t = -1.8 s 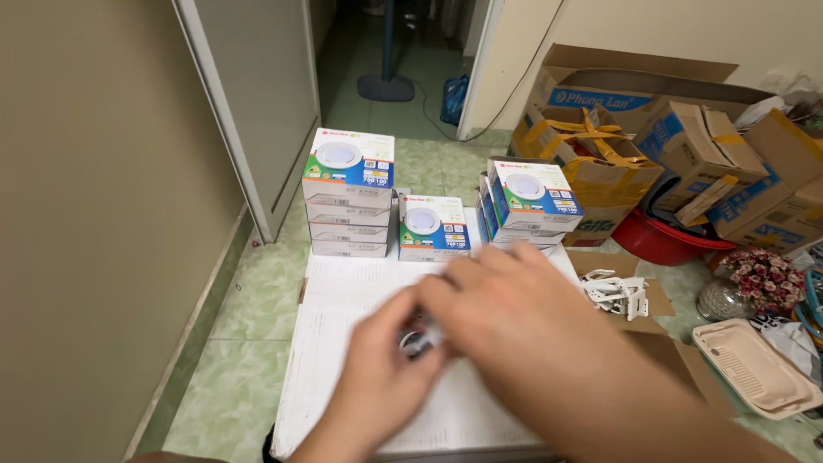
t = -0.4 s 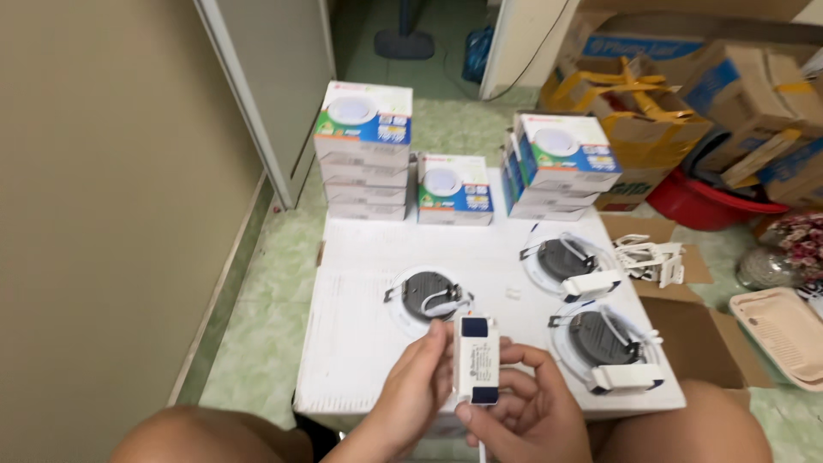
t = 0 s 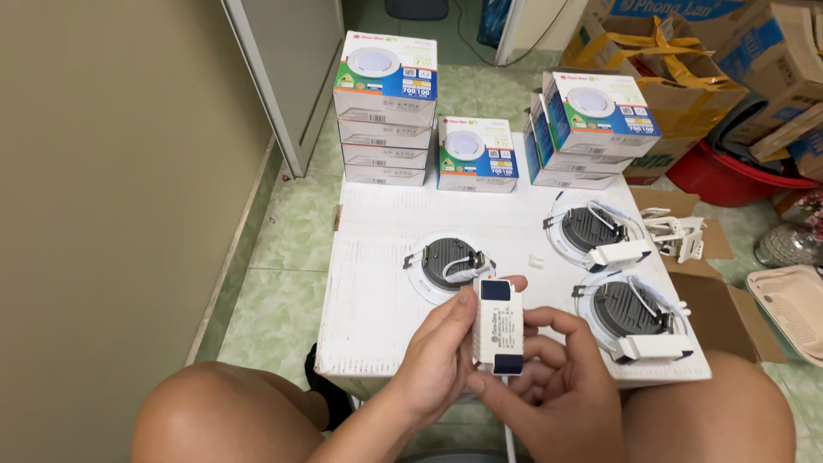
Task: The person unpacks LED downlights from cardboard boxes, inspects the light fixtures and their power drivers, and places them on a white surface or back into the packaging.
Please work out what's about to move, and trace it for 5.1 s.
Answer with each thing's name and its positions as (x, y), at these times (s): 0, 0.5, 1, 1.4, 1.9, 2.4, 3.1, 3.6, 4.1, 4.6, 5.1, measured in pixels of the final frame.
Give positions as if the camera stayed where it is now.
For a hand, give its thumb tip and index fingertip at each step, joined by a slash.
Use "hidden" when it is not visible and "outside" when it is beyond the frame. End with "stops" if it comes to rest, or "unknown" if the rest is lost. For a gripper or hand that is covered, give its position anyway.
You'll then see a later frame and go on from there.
white LED driver with cable: (499, 327) (507, 331) (510, 336) (513, 339) (528, 344) (530, 346) (525, 349) stops
left hand: (467, 289)/(517, 284) (479, 299)/(518, 288) (484, 298)/(503, 299) (489, 301)/(492, 312) (498, 309)/(492, 322) (500, 311)/(500, 322) (501, 309)/(513, 316) (496, 310)/(522, 328) (505, 322)/(521, 331) (501, 322)/(513, 325) (528, 347)/(506, 325)
right hand: (473, 378)/(517, 325) (493, 374)/(527, 341) (511, 374)/(512, 342) (530, 366)/(495, 338) (560, 365)/(490, 355) (561, 369)/(495, 362) (547, 379)/(505, 374) (529, 382)/(527, 348) (508, 390)/(541, 351) (508, 392)/(545, 349) (503, 388)/(548, 350)

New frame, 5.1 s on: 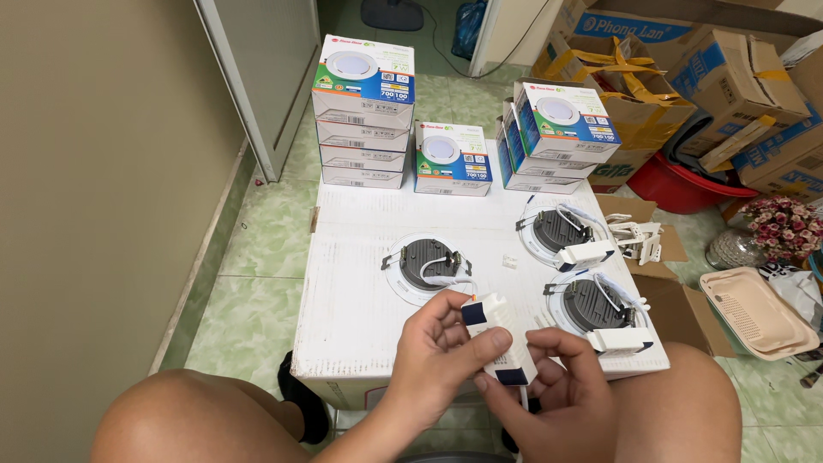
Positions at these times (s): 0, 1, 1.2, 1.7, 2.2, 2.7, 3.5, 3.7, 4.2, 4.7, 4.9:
white LED driver with cable: (499, 340) (463, 337) (470, 336) (491, 335) (499, 310) (382, 250) (306, 241) (298, 243) (281, 236) stops
left hand: (504, 337)/(483, 318) (435, 329)/(481, 291) (455, 329)/(476, 301) (460, 295)/(460, 322) (485, 339)/(462, 302) (360, 250)/(383, 244) (329, 219)/(304, 224) (329, 224)/(305, 233) (315, 217)/(294, 231) (307, 226)/(292, 226) (326, 229)/(298, 232)
right hand: (481, 380)/(523, 341) (549, 380)/(545, 362) (526, 367)/(529, 354) (525, 353)/(507, 332) (490, 330)/(515, 293) (420, 337)/(420, 321) (448, 350)/(441, 339) (460, 296)/(455, 278) (401, 269)/(405, 244) (467, 284)/(453, 257) (439, 267)/(430, 248)

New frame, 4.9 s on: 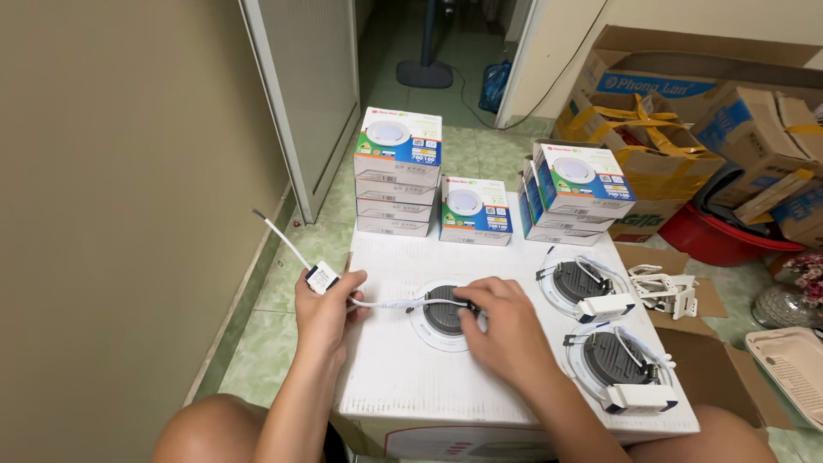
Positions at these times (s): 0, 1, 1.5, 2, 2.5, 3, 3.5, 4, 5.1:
white LED driver with cable: (323, 279) (323, 246) (337, 235) (410, 270) (421, 274) (435, 290) (448, 292) (463, 313) (456, 317)
round LED downlight: (446, 313) (439, 316) (443, 332) (458, 366) (471, 356) (483, 349) (493, 348) (491, 357) (509, 320)
left hand: (360, 273)/(335, 273) (345, 249)/(308, 221) (355, 237)/(346, 231) (424, 275)/(404, 250) (436, 277)/(421, 261) (450, 296)/(433, 277) (463, 301)/(444, 274) (469, 310)/(469, 328) (452, 307)/(466, 279)
right hand: (462, 311)/(454, 293) (429, 321)/(441, 324) (431, 361)/(436, 302) (467, 398)/(441, 370) (441, 384)/(494, 313) (503, 395)/(475, 311) (473, 383)/(495, 315) (498, 392)/(474, 334) (524, 354)/(534, 285)

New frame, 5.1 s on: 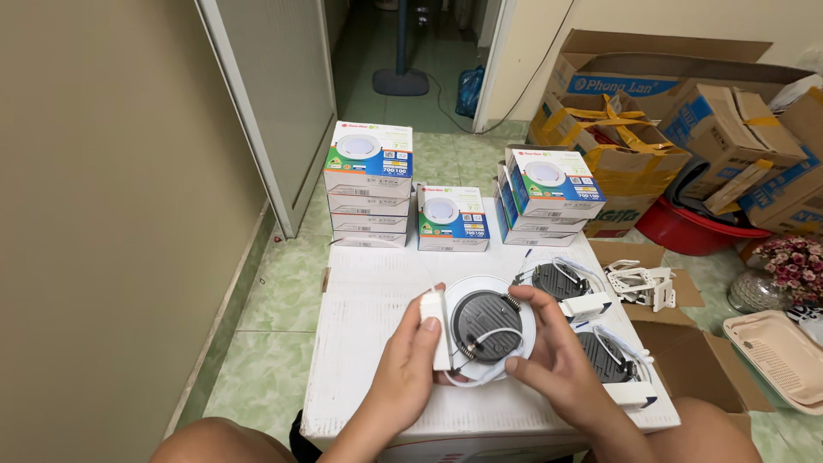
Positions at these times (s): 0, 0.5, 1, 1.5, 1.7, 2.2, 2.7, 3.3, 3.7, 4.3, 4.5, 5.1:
white LED driver with cable: (435, 328) (429, 331) (431, 344) (456, 372) (456, 373) (446, 360) (443, 343) (439, 340) (414, 322) (409, 319) (414, 325) (416, 328)
round LED downlight: (487, 328) (475, 340) (478, 359) (484, 406) (481, 406) (474, 389) (472, 365) (472, 360) (458, 337) (454, 327) stops
left hand: (430, 319)/(443, 289) (429, 321)/(427, 283) (479, 366)/(459, 324) (485, 401)/(470, 362) (483, 404)/(465, 368) (475, 385)/(455, 344) (474, 361)/(450, 325) (473, 354)/(448, 322) (451, 330)/(432, 305) (447, 322)/(424, 291) (451, 325)/(427, 297) (449, 322)/(418, 298)
right hand: (504, 361)/(511, 290) (489, 383)/(489, 311) (493, 404)/(485, 329) (500, 291)/(463, 283) (484, 281)/(453, 274) (526, 261)/(520, 266) (485, 278)/(483, 279) (477, 315)/(485, 298) (486, 288)/(469, 283) (504, 340)/(489, 319) (498, 324)/(495, 319) (500, 337)/(501, 347)

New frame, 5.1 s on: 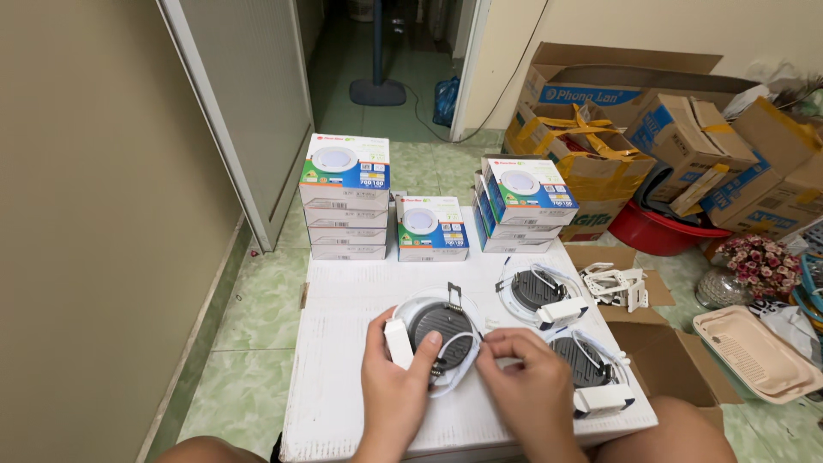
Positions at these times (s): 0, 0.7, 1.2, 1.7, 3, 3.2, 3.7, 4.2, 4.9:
white LED driver with cable: (399, 342) (399, 342) (401, 327) (399, 310) (497, 268) (528, 260) (548, 263) (561, 271) (450, 316)
round LED downlight: (441, 338) (437, 320) (443, 309) (441, 292) (527, 275) (550, 269) (580, 268) (589, 274) (455, 267)
downlight retail box: (530, 190) (530, 190) (530, 190) (530, 190) (530, 190) (530, 190) (531, 191) (498, 199) (429, 349)
left hand: (432, 335)/(401, 312) (435, 327)/(394, 302) (439, 312)/(394, 290) (438, 295)/(393, 272) (508, 259)/(491, 219) (538, 231)/(522, 212) (533, 174)/(477, 186) (487, 188)/(466, 170) (442, 271)/(458, 253)
right hand: (483, 348)/(484, 358) (468, 324)/(463, 326) (493, 320)/(500, 300) unknown

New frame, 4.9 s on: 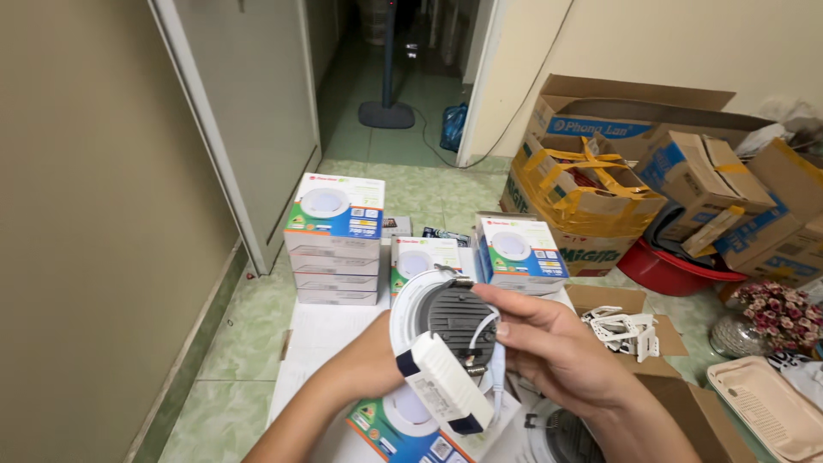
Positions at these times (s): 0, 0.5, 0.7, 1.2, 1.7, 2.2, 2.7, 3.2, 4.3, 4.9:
white LED driver with cable: (445, 383) (451, 338) (434, 318) (385, 324) (368, 349) (362, 368) (361, 374) hidden hidden hidden
round LED downlight: (453, 327) (474, 301) (467, 282) (430, 302) (414, 337) (408, 363) (403, 369) (404, 366) hidden hidden
downlight retail box: (418, 424) (421, 403) (425, 385) (405, 393) (395, 403) (396, 409) (389, 409) (398, 395) (421, 393) (451, 402)
small white wire connector: (487, 388) (487, 388) (487, 388) (487, 388) hidden hidden hidden hidden (491, 355) (500, 297)
left hand: (436, 336)/(456, 313) (384, 322)/(394, 306) (387, 302)/(395, 306) (383, 334)/(381, 287) (371, 373)/(362, 321) (367, 398)/(366, 334) (365, 404)/(371, 314) (373, 410)/(371, 327) (398, 359)/(390, 322) (499, 309)/(501, 281)
right hand: (496, 332)/(474, 291) (509, 312)/(498, 272) (501, 301)/(504, 257) (467, 329)/(478, 280) (451, 362)/(459, 326) (468, 374)/(475, 333) (436, 389)/(436, 341) (466, 373)/(458, 347) (495, 372)/(486, 348) (499, 318)/(502, 281)

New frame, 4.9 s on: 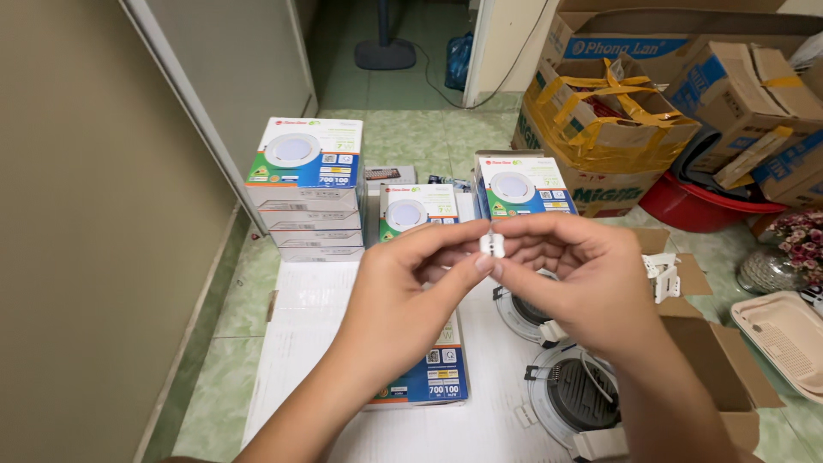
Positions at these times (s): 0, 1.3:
small white wire connector: (491, 244) (477, 269)
left hand: (486, 260)/(489, 227) (468, 285)/(470, 259)
right hand: (488, 270)/(492, 226) (501, 276)/(478, 266)

